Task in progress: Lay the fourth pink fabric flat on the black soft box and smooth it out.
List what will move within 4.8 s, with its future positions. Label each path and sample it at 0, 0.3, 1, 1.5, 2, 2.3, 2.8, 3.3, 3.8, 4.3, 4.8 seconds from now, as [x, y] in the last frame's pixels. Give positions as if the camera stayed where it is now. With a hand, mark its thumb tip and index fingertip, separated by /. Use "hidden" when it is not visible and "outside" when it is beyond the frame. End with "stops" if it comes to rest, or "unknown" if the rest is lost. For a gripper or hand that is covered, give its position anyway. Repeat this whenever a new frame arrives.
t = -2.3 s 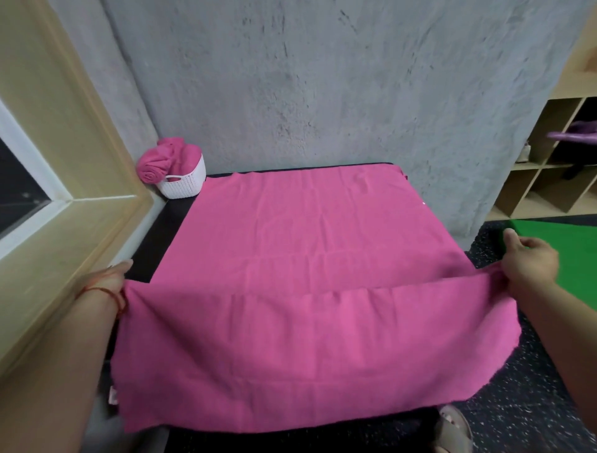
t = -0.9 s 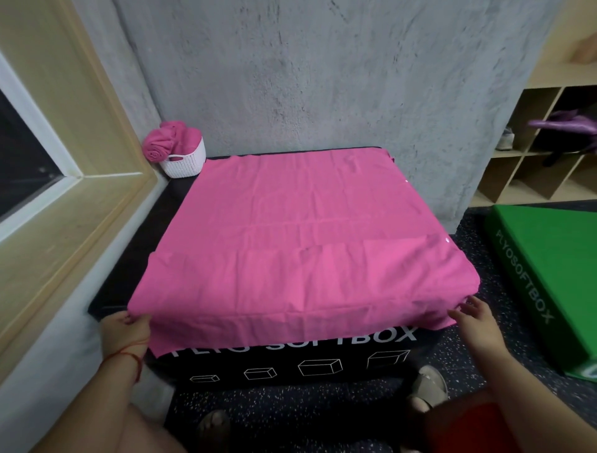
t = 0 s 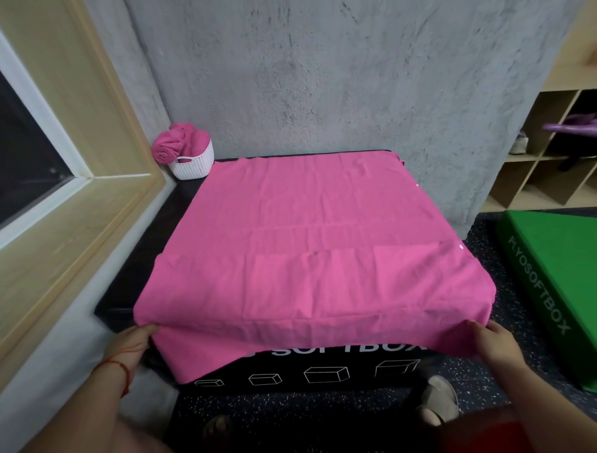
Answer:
pink fabric sheet: [313, 262] [314, 266] [308, 240] [306, 220] [298, 216] [304, 214] [304, 214] [306, 215] [311, 225] [320, 256] [319, 250]
left hand: [163, 324]/[158, 331] [171, 363]/[166, 357] [139, 250]/[138, 251] [174, 160]/[176, 158] [215, 163]/[209, 158] [200, 207]/[197, 205] [164, 273]/[162, 265] [154, 278]/[152, 276] [146, 302]/[145, 299] [123, 347]/[121, 351] [149, 316]/[150, 317]
right hand: [467, 321]/[466, 326] [477, 325]/[470, 328] [480, 235]/[474, 219] [428, 152]/[428, 139] [389, 159]/[400, 135] [393, 197]/[389, 176] [435, 244]/[442, 233] [463, 261]/[468, 263] [489, 274]/[494, 282] [531, 313]/[535, 323] [491, 291]/[492, 293]

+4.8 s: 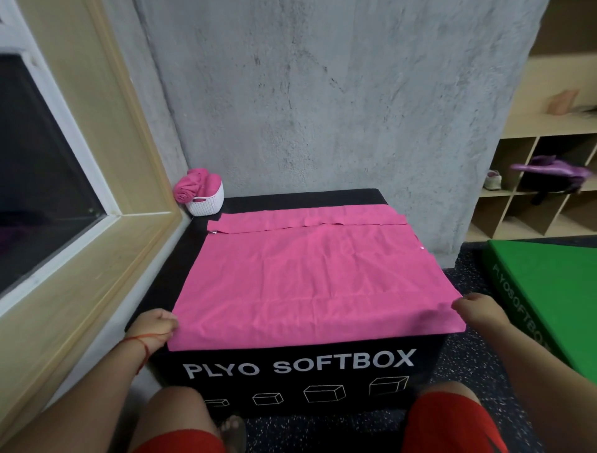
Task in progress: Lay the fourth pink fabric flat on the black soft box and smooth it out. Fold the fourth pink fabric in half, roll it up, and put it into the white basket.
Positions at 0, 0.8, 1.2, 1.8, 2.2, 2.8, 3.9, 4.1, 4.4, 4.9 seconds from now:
pink fabric sheet: [314, 276] [308, 272] [310, 264] [304, 256] [307, 258] [311, 260] [312, 264] [312, 264] [312, 264] [326, 270]
left hand: [175, 331]/[175, 331] [225, 242]/[224, 251] [221, 227]/[223, 229] [214, 204]/[223, 205] [225, 206]/[231, 210] [253, 217]/[245, 213] [285, 225]/[280, 221] [329, 238]/[329, 229] [341, 242]/[343, 231] [344, 243]/[343, 232]
right hand: [453, 307]/[455, 310] [394, 239]/[393, 244] [399, 221]/[397, 221] [397, 192]/[392, 191] [395, 190]/[391, 188] [364, 207]/[374, 207] [387, 216]/[394, 215] [397, 242]/[408, 236] [418, 268]/[434, 263] [448, 277]/[453, 274]

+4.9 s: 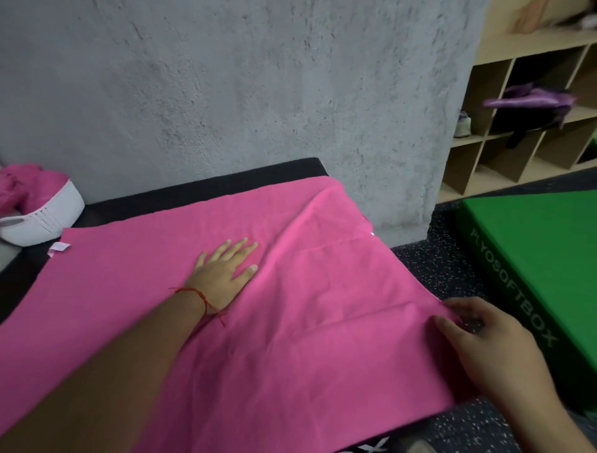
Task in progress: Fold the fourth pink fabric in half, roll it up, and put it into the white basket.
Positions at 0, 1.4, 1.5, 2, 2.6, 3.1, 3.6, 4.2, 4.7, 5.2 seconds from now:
pink fabric sheet: [233, 313] [241, 309] [242, 308] [253, 309] [249, 310] [238, 314] [238, 314] [192, 320] [201, 312] [171, 330]
left hand: [254, 265]/[255, 242] [254, 266]/[257, 243] [254, 265]/[256, 243] [255, 264]/[257, 243] [256, 264]/[258, 242] [253, 279]/[256, 259] [90, 406]/[94, 363] outside outside outside
right hand: [434, 318]/[443, 311] [443, 339]/[453, 345] [448, 334]/[452, 343] [480, 341]/[500, 384] [472, 351]/[481, 340] [364, 318]/[365, 300] [161, 363]/[173, 332] [61, 372]/[96, 326] [69, 371]/[101, 328] [67, 347]/[97, 319]

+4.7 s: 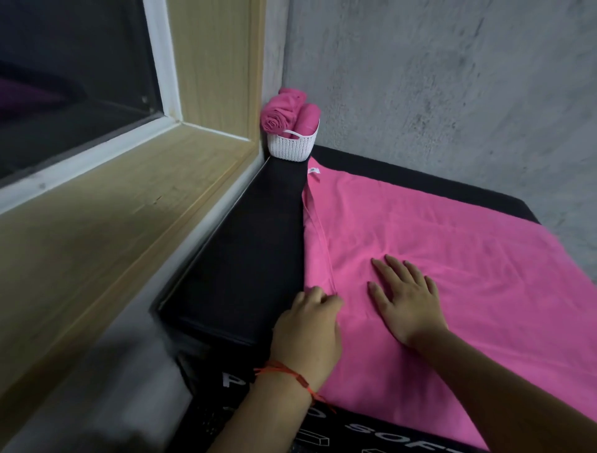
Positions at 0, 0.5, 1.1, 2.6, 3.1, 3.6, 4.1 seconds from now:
pink fabric sheet: [438, 290] [422, 292] [395, 290] [422, 302] [442, 306] stops
left hand: [334, 318]/[342, 299] [291, 311]/[274, 287] [238, 332]/[235, 338] [263, 304]/[246, 318] [227, 364]/[226, 364] [216, 370]/[220, 357] [225, 365]/[233, 362]
right hand: [373, 284]/[378, 261] [363, 263]/[370, 252] [326, 225]/[334, 211] outside outside outside outside

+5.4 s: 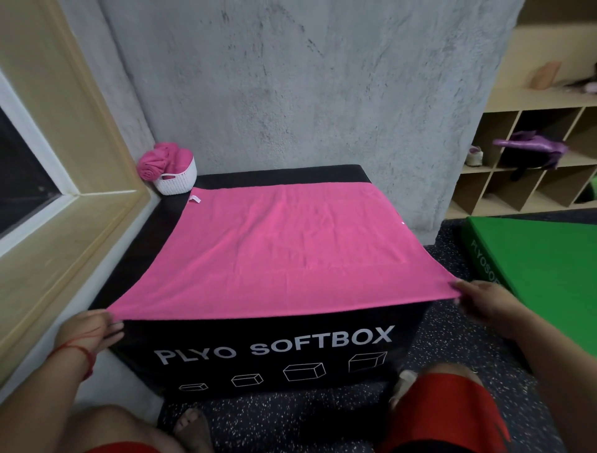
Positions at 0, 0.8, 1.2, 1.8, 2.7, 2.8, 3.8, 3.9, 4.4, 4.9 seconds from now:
pink fabric sheet: [287, 250] [282, 242] [284, 230] [284, 229] [286, 217] [288, 216] [290, 234] stops
left hand: [108, 319]/[108, 312] [110, 294]/[112, 289] [103, 266]/[102, 266] [94, 252]/[101, 262] [144, 181]/[147, 187] [151, 180]/[153, 187] [186, 200]/[185, 207] [181, 193]/[180, 200] [187, 201]/[185, 208] [188, 201]/[185, 207]
right hand: [456, 283]/[459, 298] [458, 257]/[455, 253] [478, 219]/[476, 228] [476, 210]/[469, 220] [423, 158]/[422, 166] [417, 157]/[417, 165] [389, 191]/[390, 186] [391, 183]/[394, 178] [385, 191]/[388, 187] [388, 191]/[391, 188]

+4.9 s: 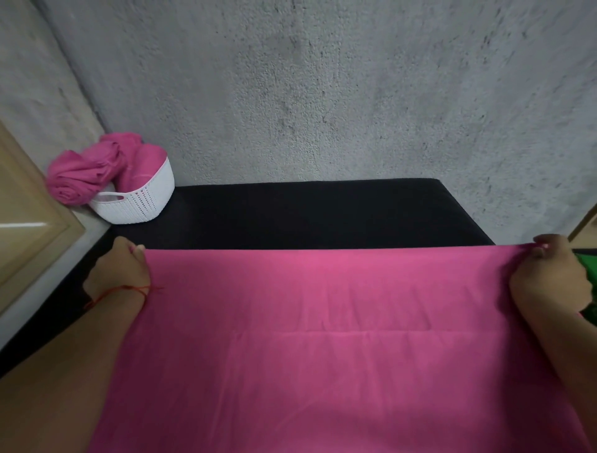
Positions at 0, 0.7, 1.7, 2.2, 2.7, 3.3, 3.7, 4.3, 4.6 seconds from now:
left hand: [139, 247]/[134, 257] [321, 286]/[321, 263] [302, 303]/[291, 272] [121, 356]/[112, 321] outside/[314, 388] outside/[23, 417] outside/[210, 445] outside outside/[338, 452]
right hand: [542, 255]/[543, 247] [320, 289]/[316, 265] [355, 309]/[358, 277] [535, 356]/[551, 322] outside/[343, 394] outside outside outside outside/[410, 440]

